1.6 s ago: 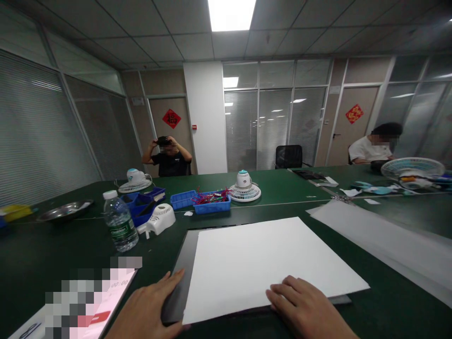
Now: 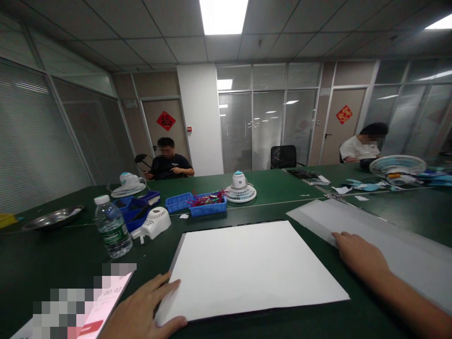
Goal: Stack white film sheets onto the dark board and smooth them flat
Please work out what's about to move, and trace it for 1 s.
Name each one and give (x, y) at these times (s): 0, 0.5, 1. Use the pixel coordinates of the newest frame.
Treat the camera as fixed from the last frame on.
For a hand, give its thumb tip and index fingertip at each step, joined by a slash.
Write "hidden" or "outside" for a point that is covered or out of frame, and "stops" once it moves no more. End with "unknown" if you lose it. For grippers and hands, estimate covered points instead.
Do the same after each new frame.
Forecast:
opaque white sheet: (247, 266) (241, 264) (232, 270)
translucent film sheet: (371, 240) (370, 241) (303, 253)
right hand: (340, 245)/(332, 240) (330, 240)/(336, 241) (288, 265)/(282, 244)

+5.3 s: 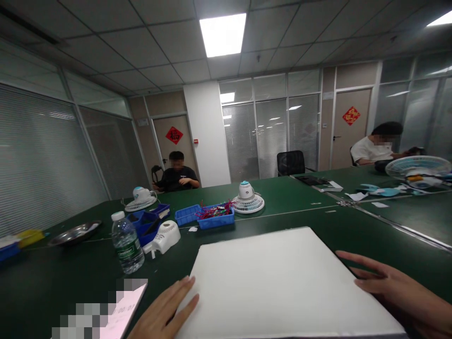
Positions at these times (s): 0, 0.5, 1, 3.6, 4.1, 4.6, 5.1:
dark board: (272, 284) (380, 302) (411, 292) (239, 281) (238, 285) stops
opaque white sheet: (272, 282) (394, 291) (427, 273) (415, 247) stops
translucent film sheet: hidden hidden hidden (383, 267) (382, 263) (397, 253) (286, 271)
translucent film sheet: (272, 282) (384, 294) hidden hidden hidden hidden hidden
translucent film sheet: (272, 282) (384, 294) hidden hidden hidden hidden hidden
translucent film sheet: hidden hidden (379, 291) (240, 279) stops
left hand: outside/(199, 303) (283, 295)/(289, 289) (301, 283)/(308, 274) unknown

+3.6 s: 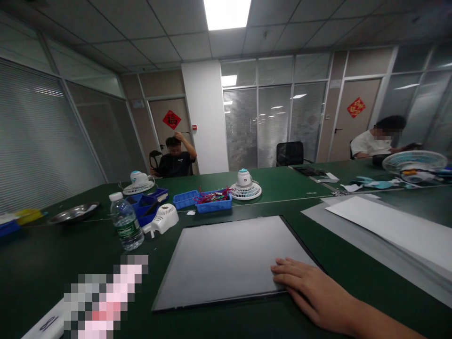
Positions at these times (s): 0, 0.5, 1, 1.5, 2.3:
translucent film sheet: (374, 247) (371, 245) (387, 236) (282, 249) (242, 257)
right hand: (293, 294)/(270, 284) (376, 236)/(388, 231) (398, 251)/(400, 259) (292, 284)/(268, 269) (302, 262)/(302, 247)

